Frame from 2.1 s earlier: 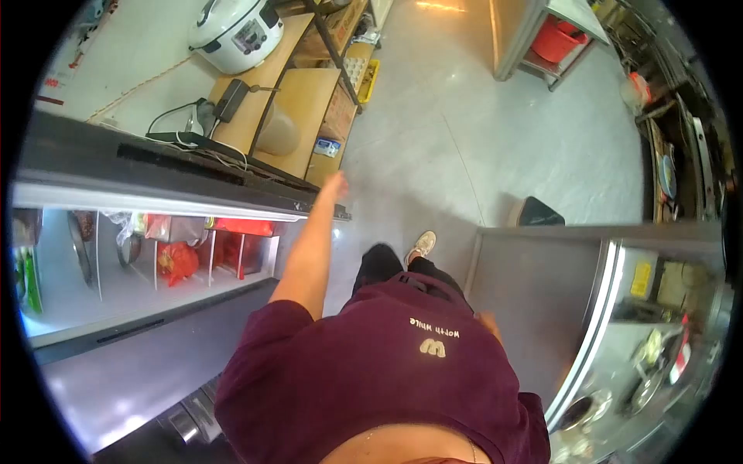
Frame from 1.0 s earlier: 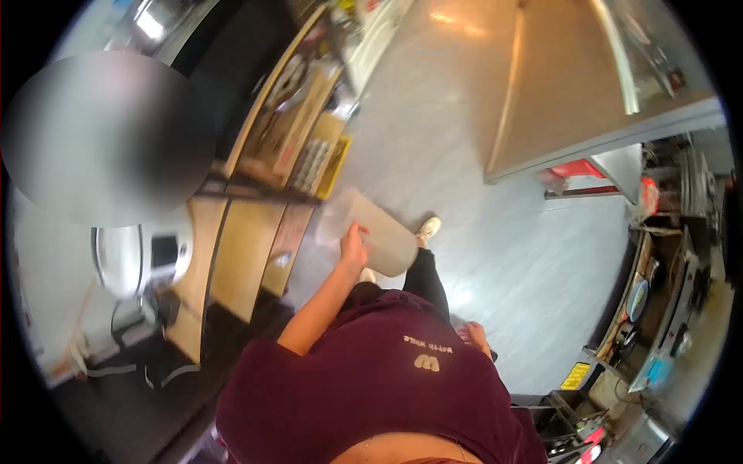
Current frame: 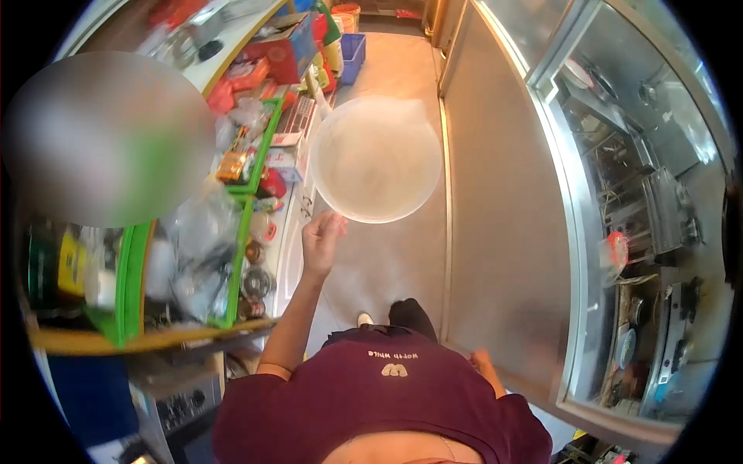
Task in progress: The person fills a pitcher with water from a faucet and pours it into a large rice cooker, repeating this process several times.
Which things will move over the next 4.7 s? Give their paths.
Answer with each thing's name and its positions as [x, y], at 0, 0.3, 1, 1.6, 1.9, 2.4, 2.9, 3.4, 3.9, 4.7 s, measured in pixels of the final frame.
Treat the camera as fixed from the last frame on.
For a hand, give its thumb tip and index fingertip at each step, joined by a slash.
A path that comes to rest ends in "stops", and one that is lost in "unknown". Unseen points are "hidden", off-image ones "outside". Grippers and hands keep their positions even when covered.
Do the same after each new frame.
translucent plastic pitcher: [376, 161] [404, 77] [375, 13] outside outside outside outside outside stops
left hand: [337, 216]/[344, 226] [366, 107]/[370, 118] [363, 23]/[364, 31] outside outside outside outside outside stops
right hand: [472, 347]/[470, 352] [469, 316]/[467, 322] [425, 95]/[426, 100] [447, 62]/[447, 65] [429, 17]/[429, 20] [438, 30]/[438, 32] outside outside outside outside

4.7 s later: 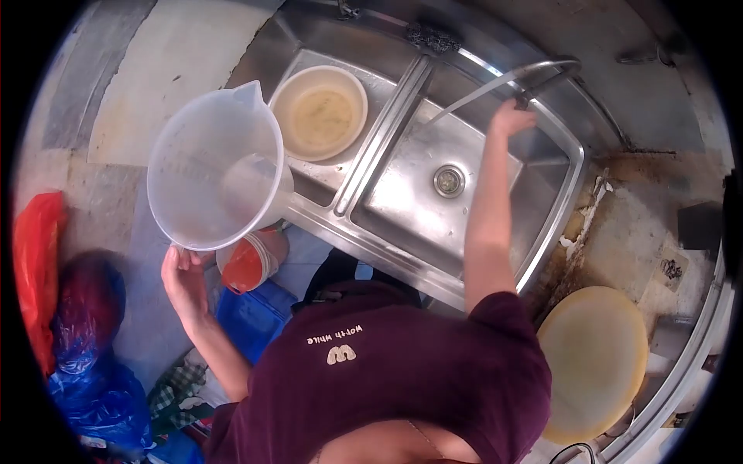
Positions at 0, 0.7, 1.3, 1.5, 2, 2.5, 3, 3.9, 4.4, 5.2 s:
translucent plastic pitcher: [219, 169] [416, 130] [467, 149] [459, 147] [455, 155] [455, 155] [455, 155] [432, 162] stops
beige plastic basin: [319, 113] [319, 113] [319, 113] [319, 113] [319, 113] [319, 113] [319, 113] [319, 113] [304, 116] [327, 84]
curved metal faucet: [550, 70] [544, 62] [554, 83] [545, 83] [550, 83] stops
left hand: [169, 247]/[181, 263] [350, 195]/[363, 203] [444, 167]/[446, 173] [429, 162]/[430, 172] [424, 173]/[417, 172] [413, 183]/[405, 178] [335, 207]/[344, 205] [275, 290]/[280, 291] [273, 296]/[279, 297] [248, 304]/[253, 304]
right hand: [509, 100]/[525, 107] [528, 92]/[524, 65] [569, 102]/[548, 91] [526, 120]/[520, 124] [518, 101]/[511, 107] [522, 127]/[520, 131] [422, 190]/[420, 185] [413, 199]/[415, 204] [307, 150]/[311, 145] [328, 92]/[329, 92]

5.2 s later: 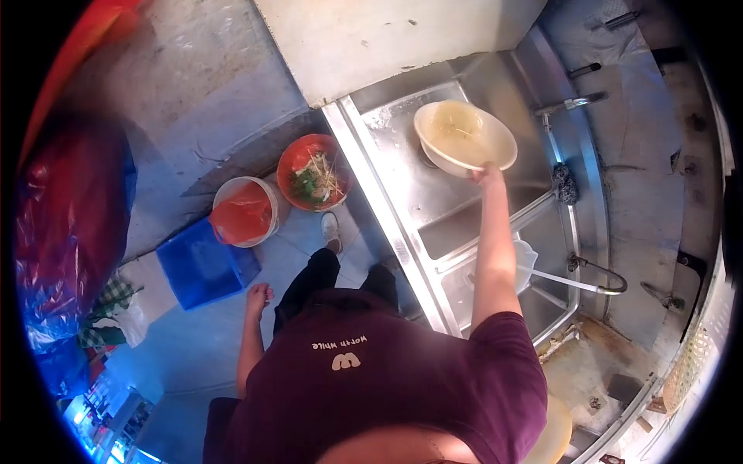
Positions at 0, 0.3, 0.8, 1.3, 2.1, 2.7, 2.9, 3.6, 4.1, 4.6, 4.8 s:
beige plastic basin: [464, 138] [477, 132] [493, 168] [484, 148] [480, 149] [459, 141] [431, 136] [429, 142] stops
left hand: [265, 284]/[268, 285] [270, 287]/[274, 289] [272, 281]/[276, 281] [272, 287]/[276, 287] [272, 283]/[276, 284] [271, 281]/[275, 282] [270, 282]/[274, 283] [294, 267]/[296, 270] [336, 296]/[337, 295] [320, 315]/[320, 316] [327, 306]/[328, 307]
right hand: [482, 161]/[478, 160] [500, 172]/[497, 171] [530, 186]/[530, 189] [509, 165]/[531, 154] [511, 177]/[524, 162] [481, 180]/[481, 182] [446, 174]/[442, 177] [522, 292]/[515, 288] [574, 272]/[567, 271] [571, 259]/[562, 263] [566, 273]/[557, 274]

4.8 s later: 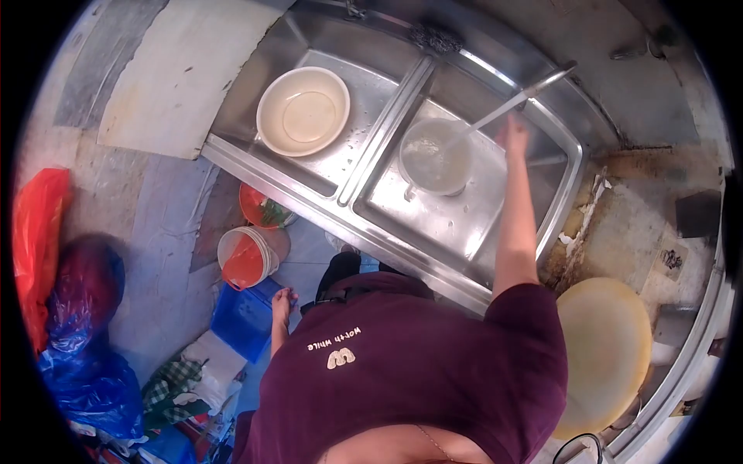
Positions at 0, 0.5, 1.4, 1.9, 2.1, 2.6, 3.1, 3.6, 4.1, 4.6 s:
translucent plastic pitcher: [435, 157] [435, 157] [453, 142] stops
left hand: [287, 289]/[292, 290] [289, 280]/[294, 281] [295, 274]/[300, 275] [296, 283]/[301, 284] [295, 282]/[299, 282] [296, 281]/[301, 282] [296, 280]/[301, 281] [296, 281]/[302, 281] [296, 279]/[302, 280] [291, 270]/[297, 271]
right hand: [511, 114]/[506, 125] [427, 183]/[423, 188] [464, 170]/[459, 175] [465, 170]/[458, 174] [464, 170]/[458, 174] [465, 170]/[458, 173] [465, 170]/[457, 175] [465, 170]/[457, 174] [465, 170]/[459, 174] [465, 169]/[452, 177]

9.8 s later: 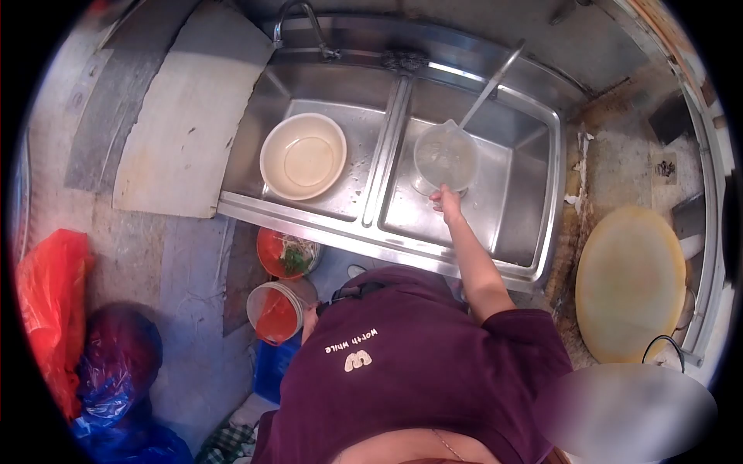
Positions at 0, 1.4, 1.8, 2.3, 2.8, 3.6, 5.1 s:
left hand: [318, 302]/[323, 302] [275, 266]/[280, 262] [298, 198]/[303, 198] [361, 189]/[367, 188] [345, 180]/[350, 180] [370, 170]/[373, 172] [348, 175]/[354, 176]
right hand: [442, 184]/[434, 195] [438, 187]/[431, 198] [444, 197]/[451, 201] [449, 251]/[462, 252] [442, 229]/[456, 227] [422, 300]/[424, 296] [420, 292]/[418, 293]

